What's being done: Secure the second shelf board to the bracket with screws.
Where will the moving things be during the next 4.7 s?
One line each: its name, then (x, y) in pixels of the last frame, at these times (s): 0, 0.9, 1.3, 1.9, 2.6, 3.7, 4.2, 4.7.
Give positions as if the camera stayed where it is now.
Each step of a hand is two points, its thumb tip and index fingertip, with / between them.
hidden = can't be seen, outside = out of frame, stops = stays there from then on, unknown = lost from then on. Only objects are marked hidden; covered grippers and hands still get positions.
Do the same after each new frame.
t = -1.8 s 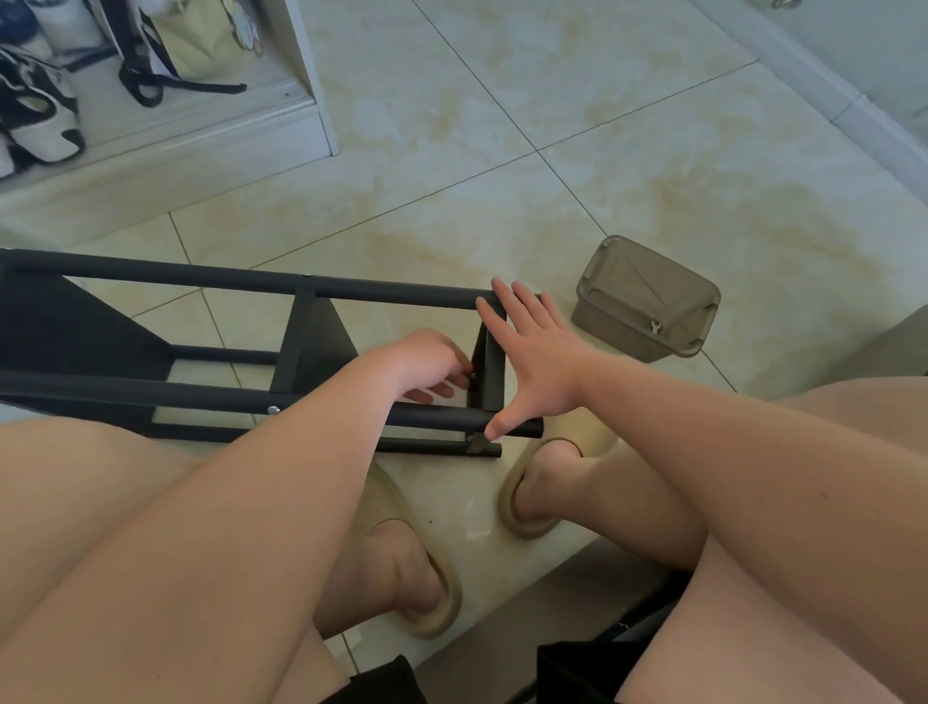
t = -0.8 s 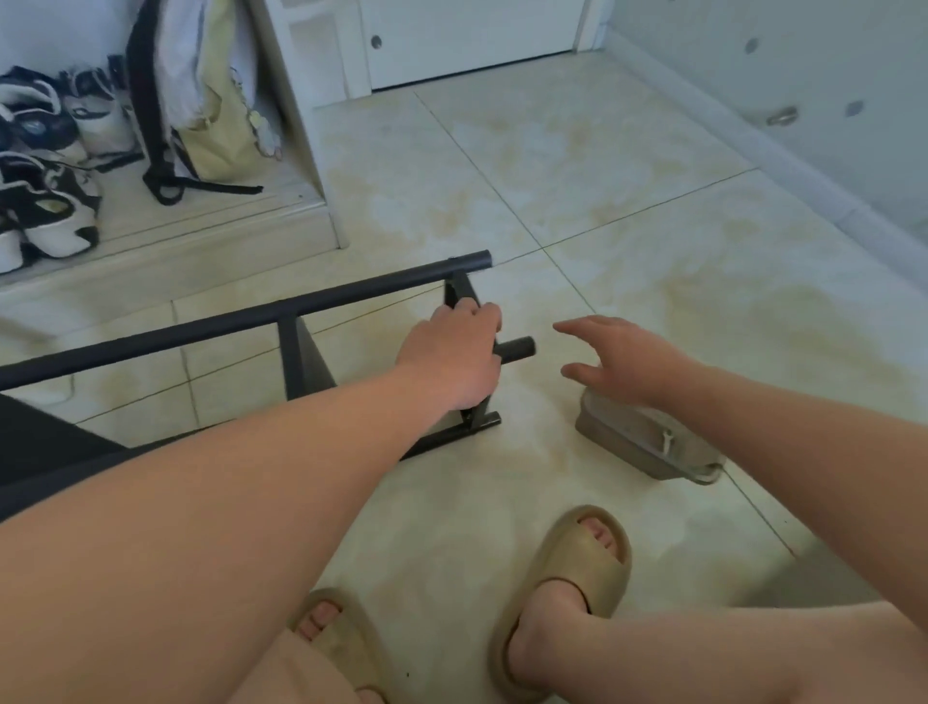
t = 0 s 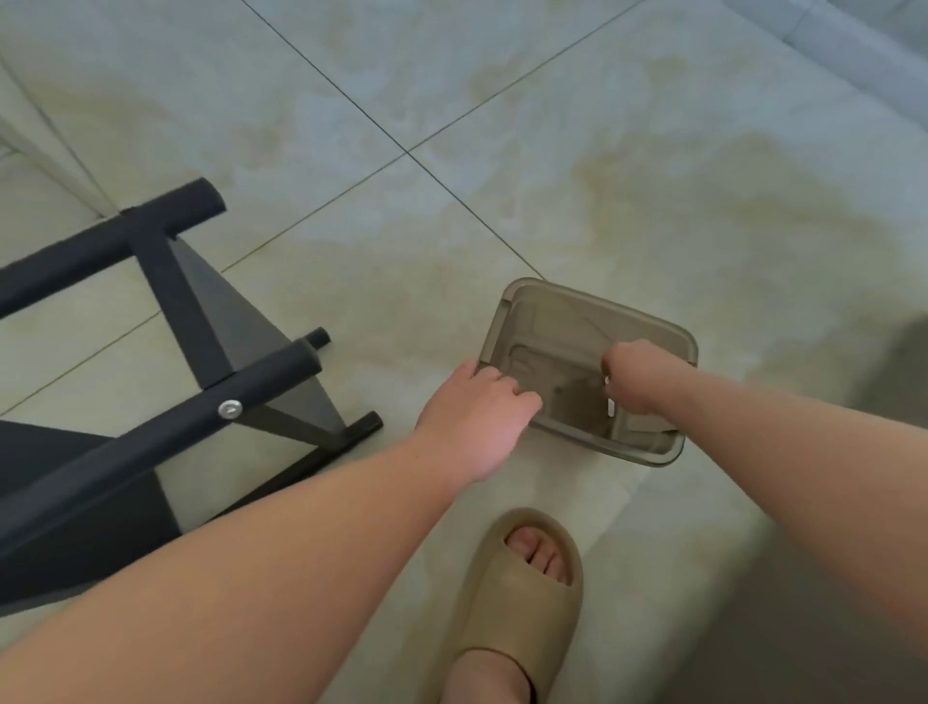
black metal shelf rack: (72, 501) (72, 501) (72, 501) (20, 437) (15, 445) (88, 537) (101, 538) (88, 542)
small silver wrench: (610, 405) (586, 353) (568, 314) (262, 447) (265, 477) outside (129, 503) (185, 500)
left hand: (514, 409)/(525, 402) (533, 409)/(542, 399) (454, 461)/(477, 445) (82, 492)/(113, 445) (192, 572)/(215, 510) outside/(3, 490) (141, 483)/(122, 496) (189, 480)/(177, 487)
right hand: (614, 383)/(614, 378) (602, 382)/(589, 374) (578, 315)/(584, 304) (324, 436)/(301, 443) (288, 454)/(227, 435) (220, 597)/(168, 367) (227, 616)/(129, 368) (201, 632)/(138, 362)

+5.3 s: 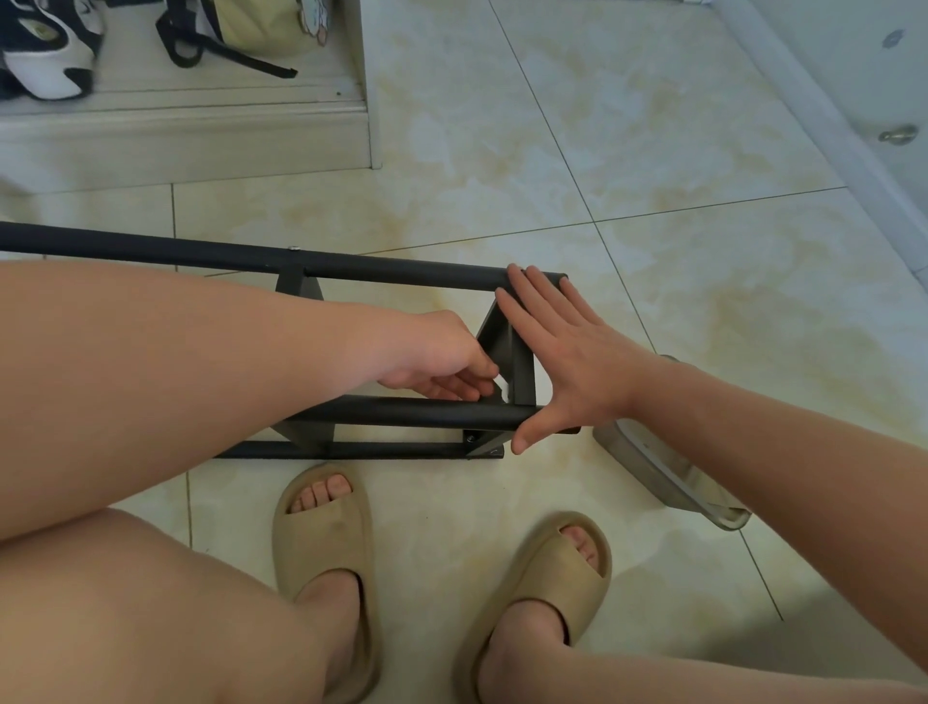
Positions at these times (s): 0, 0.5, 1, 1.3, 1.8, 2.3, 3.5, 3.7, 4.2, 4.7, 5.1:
small silver wrench: (497, 379) (502, 363) (504, 359) (503, 365) (499, 367) (502, 367) (503, 362) (500, 366) (496, 380) (498, 389) (500, 364)
left hand: (493, 372)/(493, 379) (498, 355)/(502, 362) (503, 351)/(500, 352) (503, 355)/(500, 353) (496, 356)/(496, 356) (498, 354)/(498, 358) (498, 355)/(498, 362) (489, 356)/(493, 363) (487, 374)/(490, 387) (486, 390)/(484, 397) (500, 353)/(498, 359)

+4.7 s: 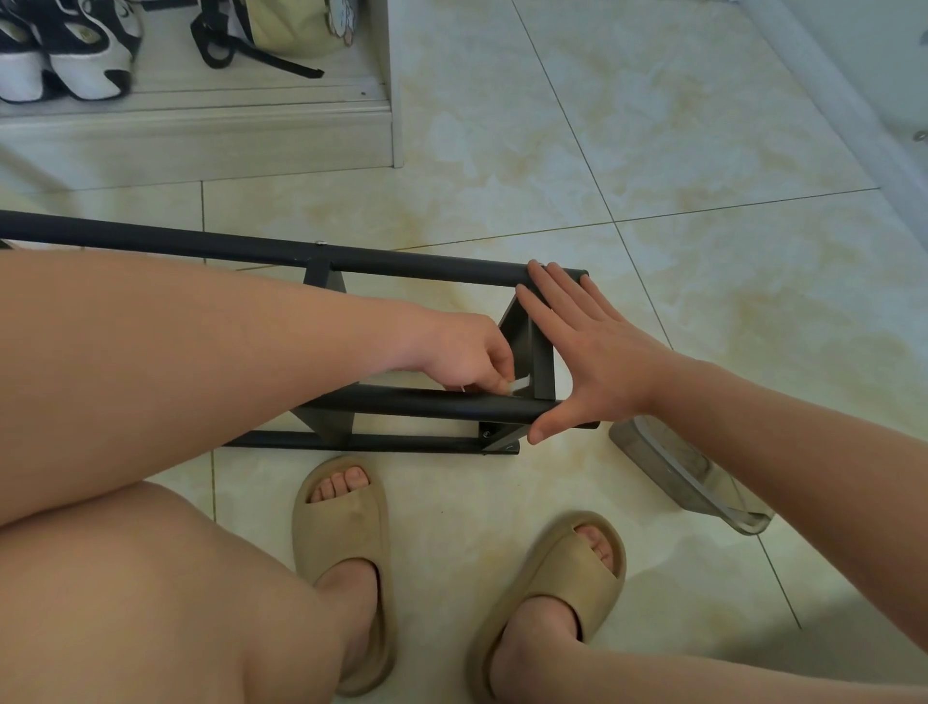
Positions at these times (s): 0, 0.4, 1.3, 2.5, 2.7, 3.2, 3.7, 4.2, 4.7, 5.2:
small silver wrench: (518, 385) (520, 360) (521, 355) (516, 372) (516, 380) (506, 370) (519, 353) (520, 351) (524, 354) (521, 359)
left hand: (506, 385)/(505, 392) (521, 350)/(518, 355) (519, 343)/(516, 343) (502, 367)/(508, 383) (504, 380)/(506, 390) (495, 362)/(498, 370) (521, 345)/(512, 334) (519, 338)/(514, 336) (521, 342)/(520, 354) (511, 346)/(515, 360)

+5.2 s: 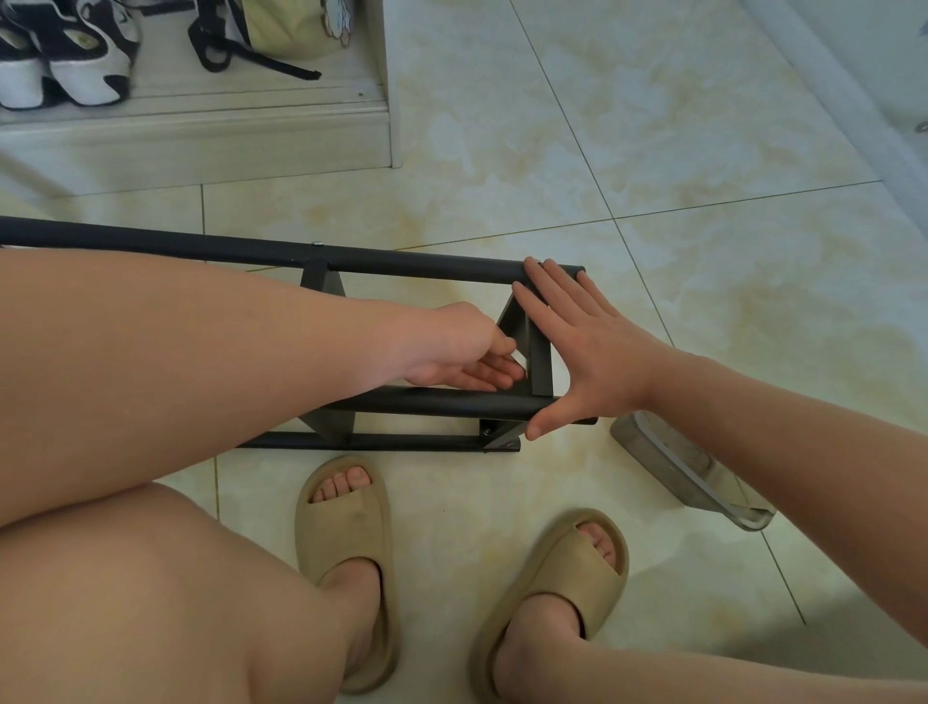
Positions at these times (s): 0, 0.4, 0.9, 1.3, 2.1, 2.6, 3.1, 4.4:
small silver wrench: (519, 357) (514, 366) (515, 382) (504, 372) (518, 340) (521, 352) (521, 353) (514, 378)
left hand: (510, 344)/(513, 358) (502, 357)/(506, 371) (504, 384)/(504, 395) (498, 366)/(499, 371) (523, 340)/(512, 325) (520, 342)/(519, 345) (512, 341)/(517, 355) (500, 381)/(500, 392)

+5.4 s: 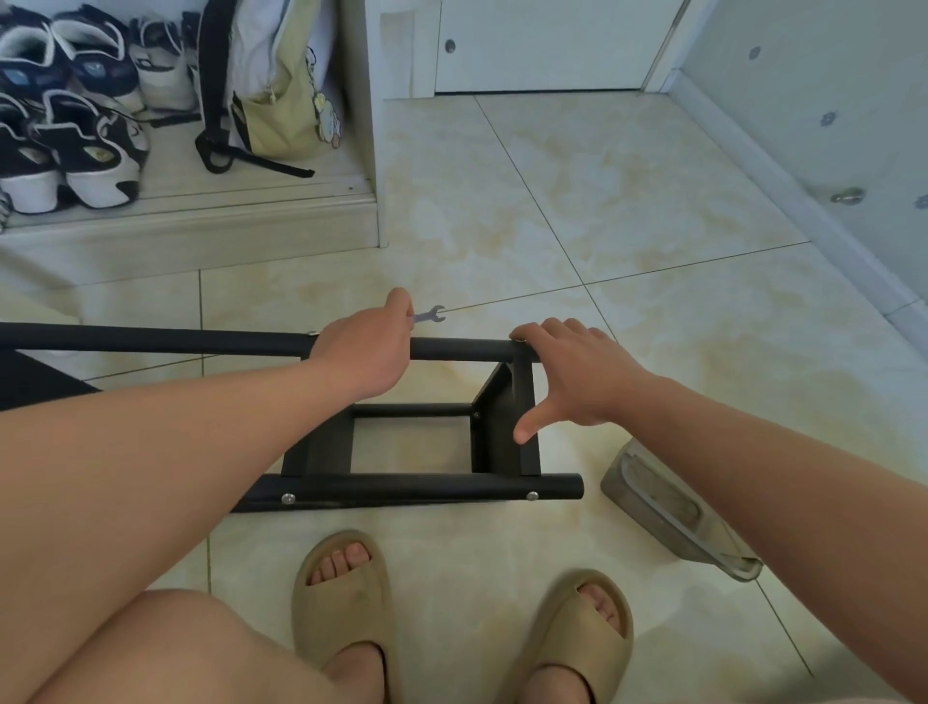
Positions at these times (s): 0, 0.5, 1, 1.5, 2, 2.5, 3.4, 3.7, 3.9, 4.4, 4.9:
black metal shelf rack: (322, 433) (346, 343) (362, 364) stops
small silver wrench: (423, 316) (417, 365) (431, 427) (468, 435) (487, 432) (489, 417) (489, 421) (490, 422) (489, 424) (487, 425) (482, 434)
left hand: (397, 322)/(397, 325) (403, 361)/(402, 371) (418, 422)/(414, 430) (463, 432)/(465, 436) (482, 428)/(482, 428) (492, 414)/(495, 419) (490, 416)/(489, 420) (489, 414)/(489, 419) (488, 419)/(488, 422) (484, 417)/(485, 424) (472, 432)/(476, 439)
right hand: (509, 441)/(516, 338) (502, 419)/(508, 390) (495, 478)/(506, 441) (486, 476)/(489, 374) (482, 470)/(488, 378) stops

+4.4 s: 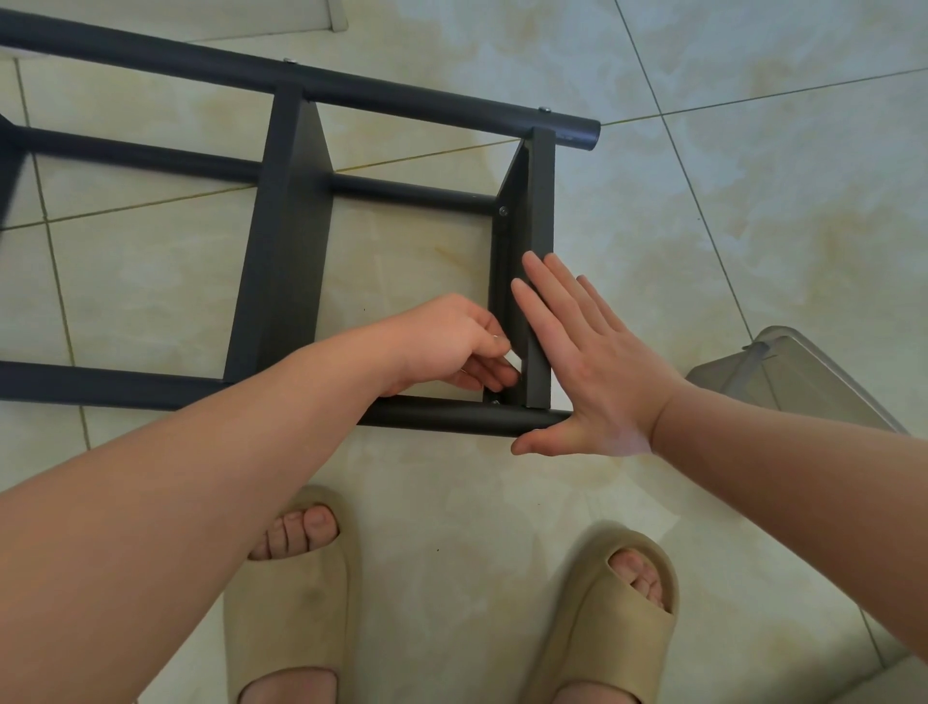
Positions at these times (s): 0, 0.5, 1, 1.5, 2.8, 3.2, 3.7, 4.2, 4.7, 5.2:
small silver wrench: (512, 359) (503, 373) (504, 387) (510, 361) (514, 346) (515, 350) (513, 356) (503, 369) (504, 387) (511, 365)
left hand: (507, 344)/(510, 358) (487, 368)/(495, 383) (489, 394)/(494, 403) (510, 350)/(512, 351) (513, 332)/(513, 337) (516, 338)/(517, 344) (506, 341)/(510, 353) (485, 362)/(495, 375) (489, 395)/(494, 404) (501, 354)/(511, 355)

